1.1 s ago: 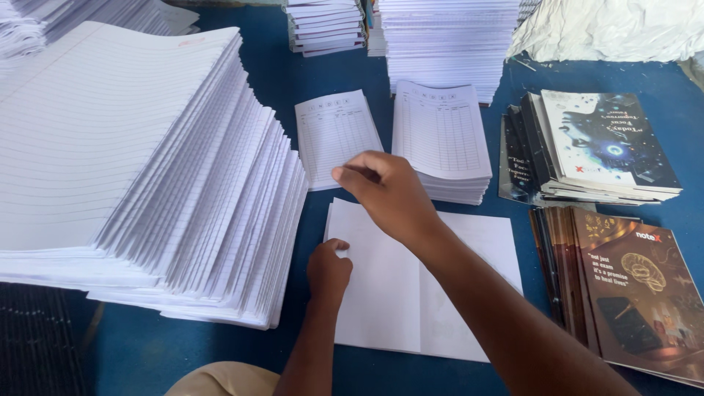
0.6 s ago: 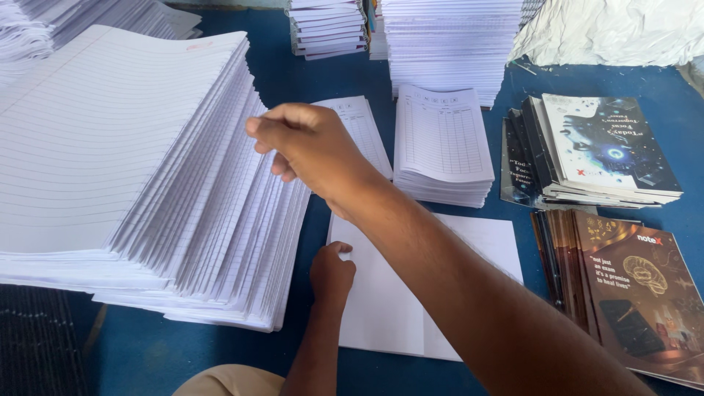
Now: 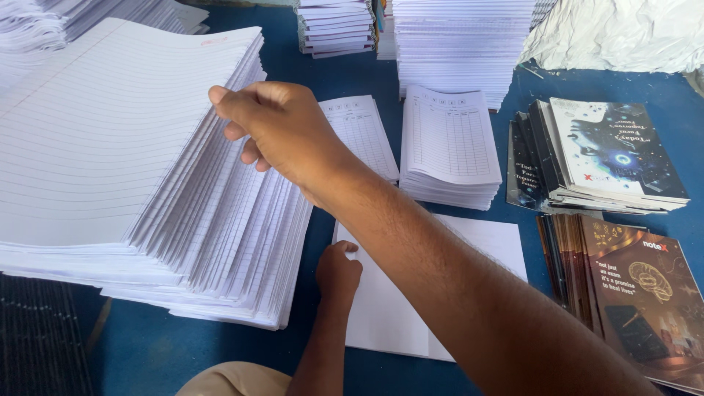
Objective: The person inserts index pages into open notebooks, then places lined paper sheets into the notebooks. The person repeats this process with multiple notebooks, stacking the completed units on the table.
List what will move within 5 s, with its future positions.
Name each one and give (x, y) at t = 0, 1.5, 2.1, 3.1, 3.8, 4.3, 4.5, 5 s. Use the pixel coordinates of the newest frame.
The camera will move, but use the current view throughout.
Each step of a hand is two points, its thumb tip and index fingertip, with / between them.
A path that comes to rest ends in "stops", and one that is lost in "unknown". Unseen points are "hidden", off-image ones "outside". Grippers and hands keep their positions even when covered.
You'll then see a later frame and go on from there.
folded bundle of lined paper sheets: (116, 124) (143, 132) (179, 138) (354, 140) (472, 231) (505, 274) (501, 281) (494, 285)
right hand: (216, 96)/(224, 123) (221, 112)/(234, 109) (246, 113)/(246, 118) (424, 126)/(385, 124) (514, 220)/(501, 206) (536, 266)/(528, 253) (532, 275)/(524, 265) (519, 276)/(516, 266)

